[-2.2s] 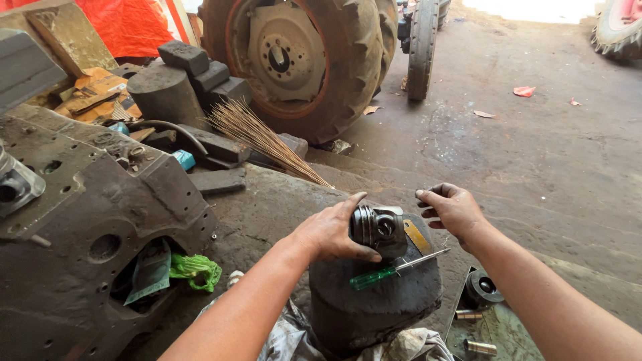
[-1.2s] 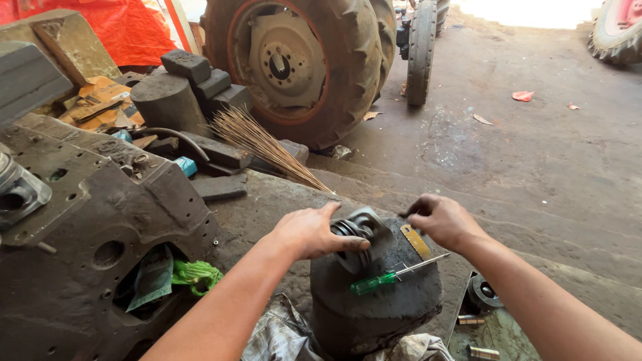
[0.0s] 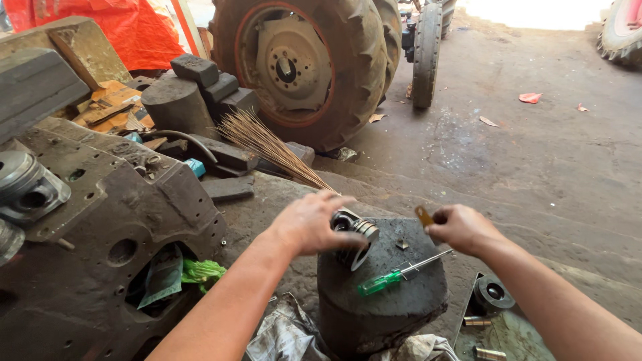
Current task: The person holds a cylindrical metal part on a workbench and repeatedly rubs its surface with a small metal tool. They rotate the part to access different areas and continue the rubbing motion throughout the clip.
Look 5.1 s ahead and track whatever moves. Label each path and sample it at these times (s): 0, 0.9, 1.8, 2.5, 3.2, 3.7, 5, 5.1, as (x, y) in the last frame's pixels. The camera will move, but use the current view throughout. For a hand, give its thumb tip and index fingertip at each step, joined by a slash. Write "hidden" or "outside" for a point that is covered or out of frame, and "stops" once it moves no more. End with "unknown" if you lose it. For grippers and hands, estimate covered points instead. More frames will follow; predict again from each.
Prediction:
grooved metal piston: (353, 239) (365, 231) (366, 227) stops
flat brass-colored metal blade: (427, 222) (392, 195) (389, 196) (397, 198) (390, 197) stops
left hand: (365, 250)/(349, 196) (372, 268)/(368, 203) (376, 262)/(369, 201) (376, 260)/(369, 202) (377, 259)/(370, 201) stops
right hand: (426, 227)/(429, 225) (388, 207)/(384, 204) (388, 206)/(382, 202) (394, 209)/(389, 206) (390, 211)/(384, 201) stops

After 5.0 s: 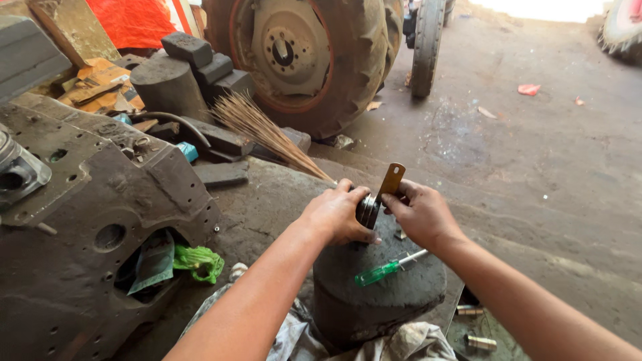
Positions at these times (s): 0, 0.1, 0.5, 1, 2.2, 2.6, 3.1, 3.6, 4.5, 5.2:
left hand: (377, 246)/(367, 189) (377, 247)/(368, 191) (382, 245)/(367, 190) (379, 245)/(367, 192) (382, 233)/(368, 184) (384, 240)/(367, 202) (385, 237)/(371, 200) stops

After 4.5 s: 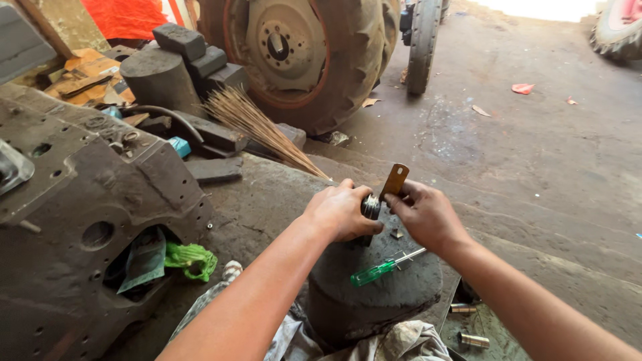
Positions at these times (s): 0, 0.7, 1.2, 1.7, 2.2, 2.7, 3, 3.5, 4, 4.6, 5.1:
left hand: (383, 232)/(368, 197) (383, 232)/(369, 195) (381, 231)/(366, 195) (378, 237)/(367, 199) (377, 238)/(369, 196) (376, 236)/(368, 195) (378, 235)/(367, 196) (378, 229)/(368, 194) (376, 239)/(356, 180) (375, 236)/(357, 181) (376, 239)/(357, 188)

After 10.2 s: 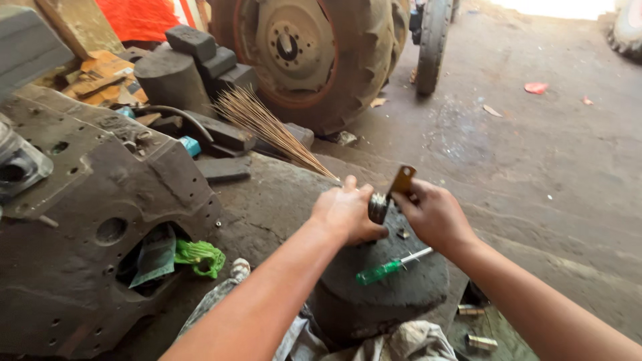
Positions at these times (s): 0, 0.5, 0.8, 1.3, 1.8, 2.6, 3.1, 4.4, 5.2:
flat brass-colored metal blade: (400, 183) (401, 182) (398, 179) (403, 186) (395, 176) (390, 175) (400, 170) (403, 189) (399, 204)
right hand: (396, 199)/(395, 189) (396, 197)/(394, 187) (393, 193)/(393, 185) (397, 198)/(397, 192) (391, 191)/(388, 181) (390, 189)/(390, 179) (396, 186)/(392, 175) (397, 203)/(395, 192) (399, 219)/(396, 207)

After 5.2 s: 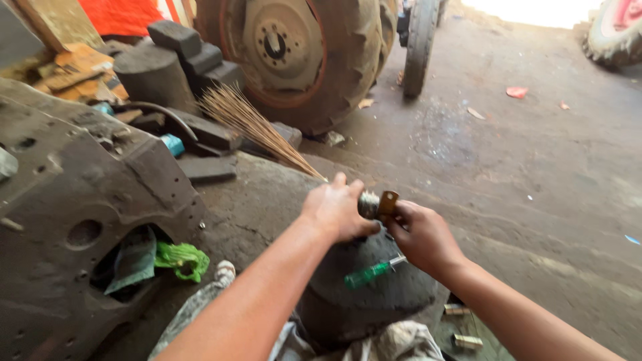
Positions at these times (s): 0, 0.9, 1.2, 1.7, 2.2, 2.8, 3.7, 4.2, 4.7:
grooved metal piston: (367, 207) (367, 205) (367, 205) (369, 206) (366, 208) (367, 206) (367, 204) (362, 192) (356, 200)
flat brass-colored metal blade: (387, 205) (392, 185) (391, 188) (400, 180) (391, 192) (390, 197) (392, 181) (385, 174) (378, 171)
left hand: (378, 234)/(357, 192) (381, 232)/(361, 188) (379, 232)/(359, 192) (381, 233)/(360, 189) (379, 235)/(361, 190) (379, 233)/(363, 189) (379, 230)/(359, 189) (372, 219)/(350, 175) (365, 226)/(350, 180)
right hand: (387, 220)/(384, 208) (388, 200)/(389, 194) (389, 201)/(387, 190) (394, 201)/(392, 191) (385, 201)/(384, 189) (389, 211)/(387, 201) (389, 197)/(389, 187) (377, 188)/(376, 176) (373, 183)/(372, 173)

